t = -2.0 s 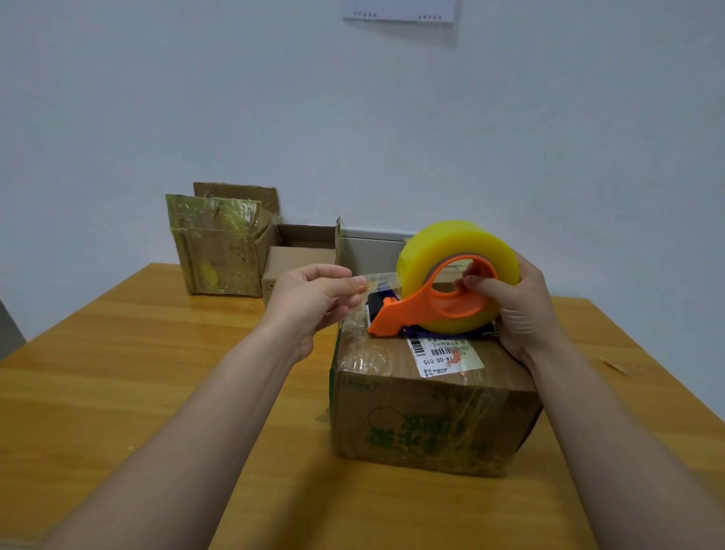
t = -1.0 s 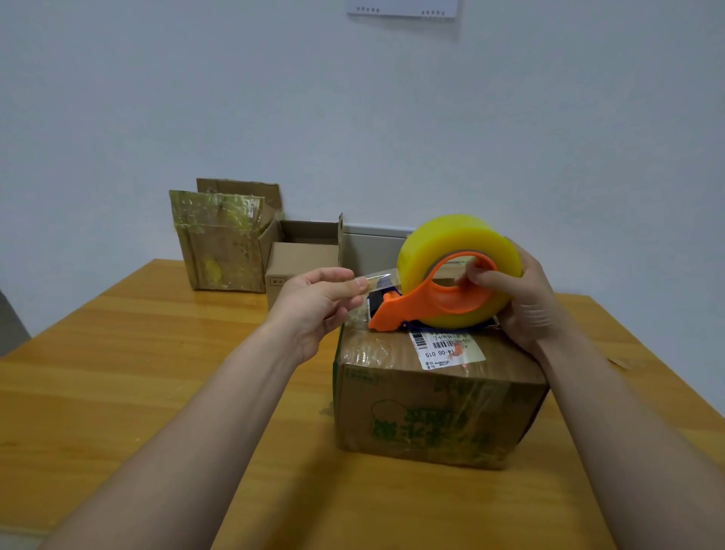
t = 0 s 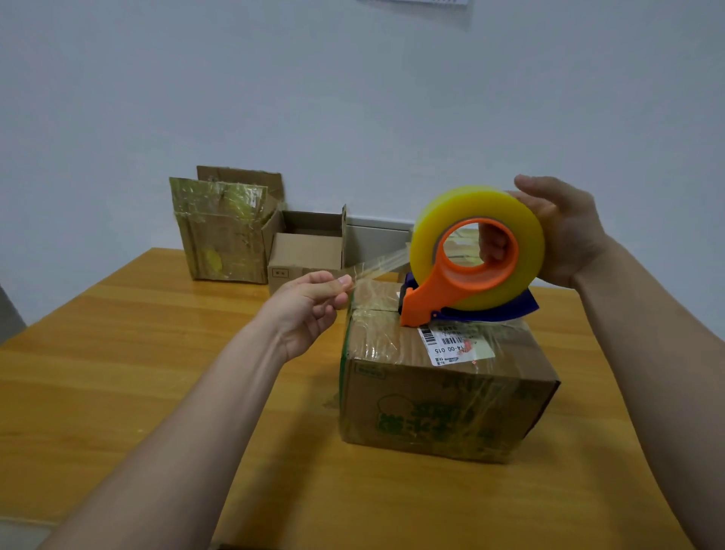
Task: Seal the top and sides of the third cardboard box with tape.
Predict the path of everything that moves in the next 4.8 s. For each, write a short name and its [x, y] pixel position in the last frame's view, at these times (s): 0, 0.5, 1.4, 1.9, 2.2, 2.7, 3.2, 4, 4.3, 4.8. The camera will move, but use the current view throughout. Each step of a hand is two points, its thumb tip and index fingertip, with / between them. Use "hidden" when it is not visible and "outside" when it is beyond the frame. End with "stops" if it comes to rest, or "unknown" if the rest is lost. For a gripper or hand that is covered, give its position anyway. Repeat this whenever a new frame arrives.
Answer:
orange tape dispenser with yellow tape roll: [473, 255] [493, 275] [490, 276] [493, 280] [497, 280] [595, 298] [590, 302] [642, 341] [639, 342] [615, 365]
left hand: [351, 281]/[336, 277] [339, 300]/[321, 293] [342, 315]/[341, 311] [417, 321]/[400, 281] [420, 336]/[404, 287] [430, 335]/[412, 282] [535, 343]/[465, 274] [528, 341]/[465, 290] [526, 340]/[464, 289] [521, 338]/[463, 283]
right hand: [508, 185]/[492, 225] [521, 216]/[509, 256] [518, 218]/[507, 258] [527, 227]/[502, 260] [539, 220]/[522, 272] [633, 241]/[621, 290] [627, 252]/[606, 286] [671, 296]/[655, 319] [670, 296]/[643, 320] [647, 325]/[609, 341]

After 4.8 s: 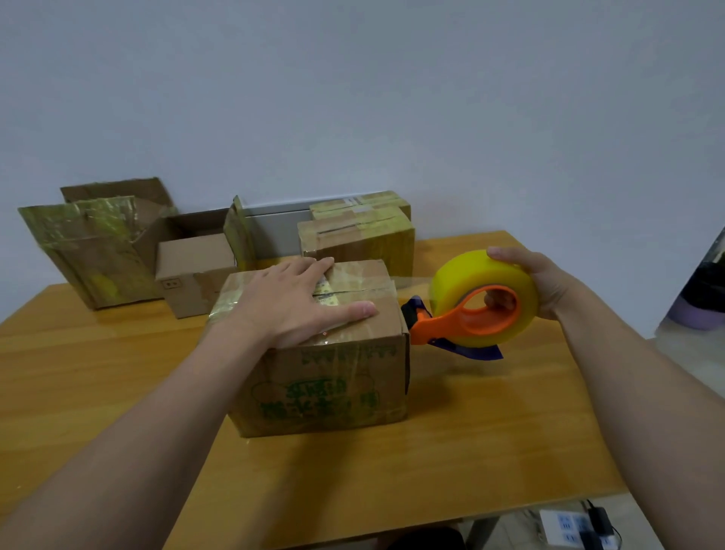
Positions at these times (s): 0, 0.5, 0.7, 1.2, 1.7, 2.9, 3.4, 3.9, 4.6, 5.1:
orange tape dispenser with yellow tape roll: [478, 304] [465, 314] [422, 322] [384, 342] [385, 332] [379, 359] [389, 362] [376, 358] [353, 351] [403, 292]
cardboard box with green print and white shipping label: [314, 348] [298, 339] [257, 351] [210, 363] stops
left hand: [367, 302]/[334, 256] [404, 310]/[380, 250] [353, 322]/[345, 257] [306, 287]/[304, 272] [303, 281]/[304, 276] [297, 282]/[303, 273] [298, 282]/[303, 272] [294, 280]/[301, 271] [294, 277]/[303, 272] [298, 282]/[303, 269]
right hand: [488, 260]/[479, 280] [483, 271]/[475, 292] [436, 280]/[426, 297] [379, 288]/[376, 306] [364, 285]/[369, 290] [378, 314]/[375, 327] [386, 318]/[387, 342] [387, 322]/[381, 338] [380, 318]/[360, 329] [437, 266]/[407, 290]

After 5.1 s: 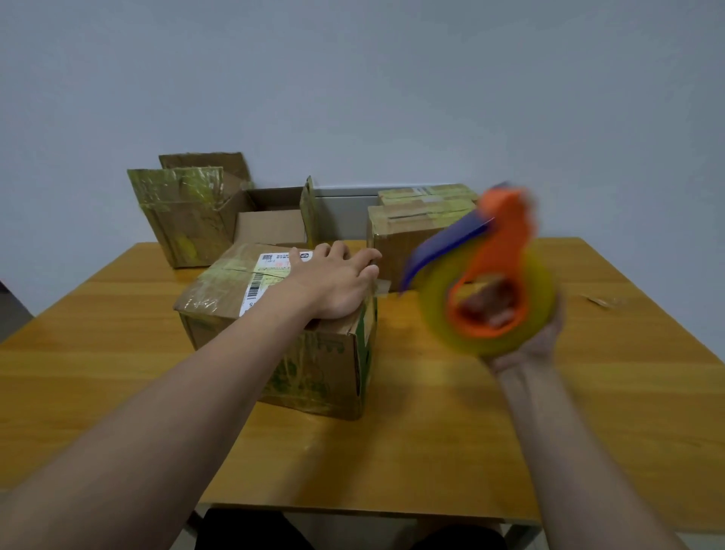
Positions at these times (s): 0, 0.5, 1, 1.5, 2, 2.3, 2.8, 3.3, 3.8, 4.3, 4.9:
orange tape dispenser with yellow tape roll: [487, 281] [451, 288] [465, 324] [477, 338] [484, 327] [484, 327] [484, 327] [484, 327] [469, 331] [494, 320] [411, 224]
cardboard box with green print and white shipping label: [281, 329] [282, 329] [278, 329] [277, 328] [281, 331] [279, 330] [293, 326] [300, 328] [282, 335] [323, 325] [326, 329]
left hand: [374, 260]/[377, 249] [380, 283]/[374, 251] [374, 287]/[365, 243] [375, 294]/[363, 245] [286, 245]/[281, 229] [258, 252]/[249, 243] [243, 262]/[236, 242] [304, 253]/[308, 234] [288, 282]/[263, 251] [357, 257]/[293, 251] [336, 215]/[366, 191]
right hand: [526, 259]/[489, 280] [475, 241]/[464, 262] [445, 270]/[465, 287] [433, 290]/[481, 292] [334, 238]/[354, 224] [324, 264]/[361, 238] [338, 260]/[345, 239] [301, 260]/[315, 237] [417, 267]/[447, 253] [467, 297]/[498, 301] [384, 231]/[425, 212]

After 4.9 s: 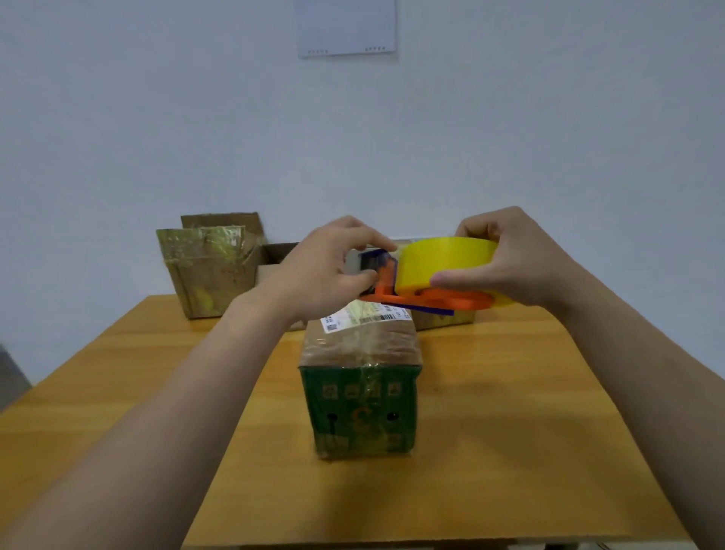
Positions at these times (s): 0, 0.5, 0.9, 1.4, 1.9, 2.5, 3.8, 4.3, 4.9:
orange tape dispenser with yellow tape roll: [444, 276] [375, 285] [394, 300] [438, 325] [450, 346] [502, 341] [502, 383] [505, 385] [497, 392]
left hand: [372, 269]/[395, 250] [317, 278]/[322, 272] [314, 301]/[325, 285] [337, 292]/[325, 303] [339, 311]/[334, 318] [308, 326]/[319, 331] [293, 361]/[295, 362] [296, 374]/[295, 367] [299, 368]/[284, 319]
right hand: [426, 282]/[447, 265] [354, 291]/[381, 269] [350, 269]/[388, 273] [439, 249]/[440, 291] [458, 268]/[462, 311] [464, 269]/[490, 305] [471, 336]/[486, 358] [477, 339]/[489, 360] [468, 348]/[487, 368]

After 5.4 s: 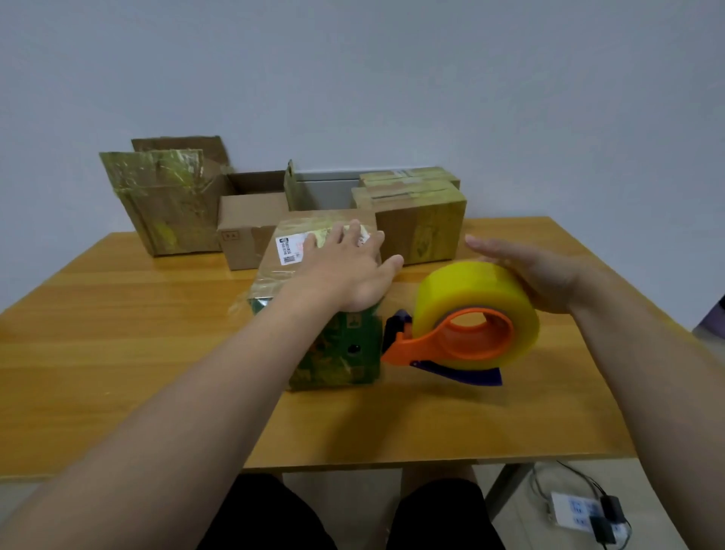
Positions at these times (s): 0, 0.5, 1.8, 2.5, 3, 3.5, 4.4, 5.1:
orange tape dispenser with yellow tape roll: [468, 322] [494, 333] [498, 332] [504, 346] [500, 337] [493, 328] [474, 318] [484, 295]
left hand: [398, 252]/[381, 227] [387, 252]/[381, 229] [382, 245]/[381, 226] [385, 248]/[380, 227] [385, 248]/[378, 227] [389, 250]/[379, 227] [377, 245]/[378, 226] [393, 253]/[372, 236]
right hand: [461, 252]/[440, 268] [527, 261]/[473, 300] [545, 307]/[492, 304] [495, 314]/[493, 315] [481, 290]/[483, 308] [511, 293]/[484, 312] [518, 295]/[465, 300] [463, 233]/[480, 262]

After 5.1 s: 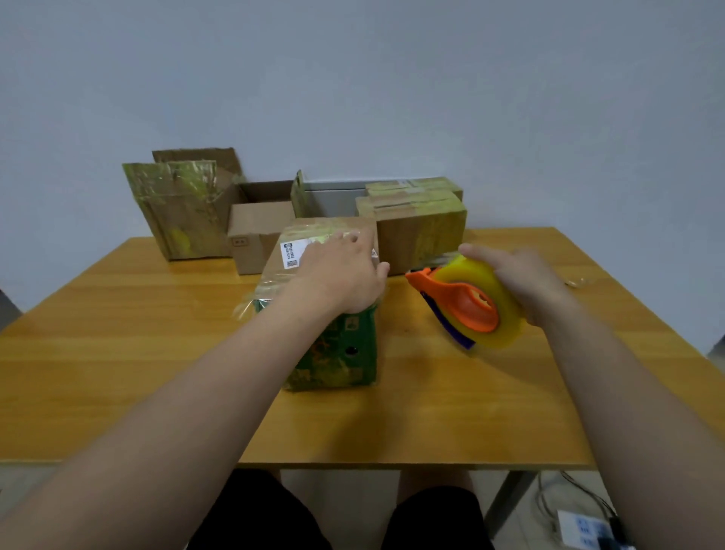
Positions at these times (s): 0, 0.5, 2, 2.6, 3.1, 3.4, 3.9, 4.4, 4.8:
cardboard box with green print and white shipping label: [322, 304] [321, 301] [311, 295] [311, 295] [315, 296] [312, 291] [298, 290] stops
left hand: [387, 260]/[368, 243] [389, 249]/[368, 242] [248, 258]/[304, 273] [300, 319]/[293, 275] [262, 269]/[294, 277] [272, 272]/[284, 246] [279, 273]/[297, 270] [295, 297]/[292, 276] [271, 287]/[275, 271]
right hand: [454, 241]/[474, 270] [459, 260]/[490, 274] [359, 268]/[327, 275] [324, 323]/[328, 274] [361, 271]/[340, 269] [359, 280]/[355, 255] [299, 293]/[297, 267] [307, 302]/[308, 280] [326, 298]/[316, 284]

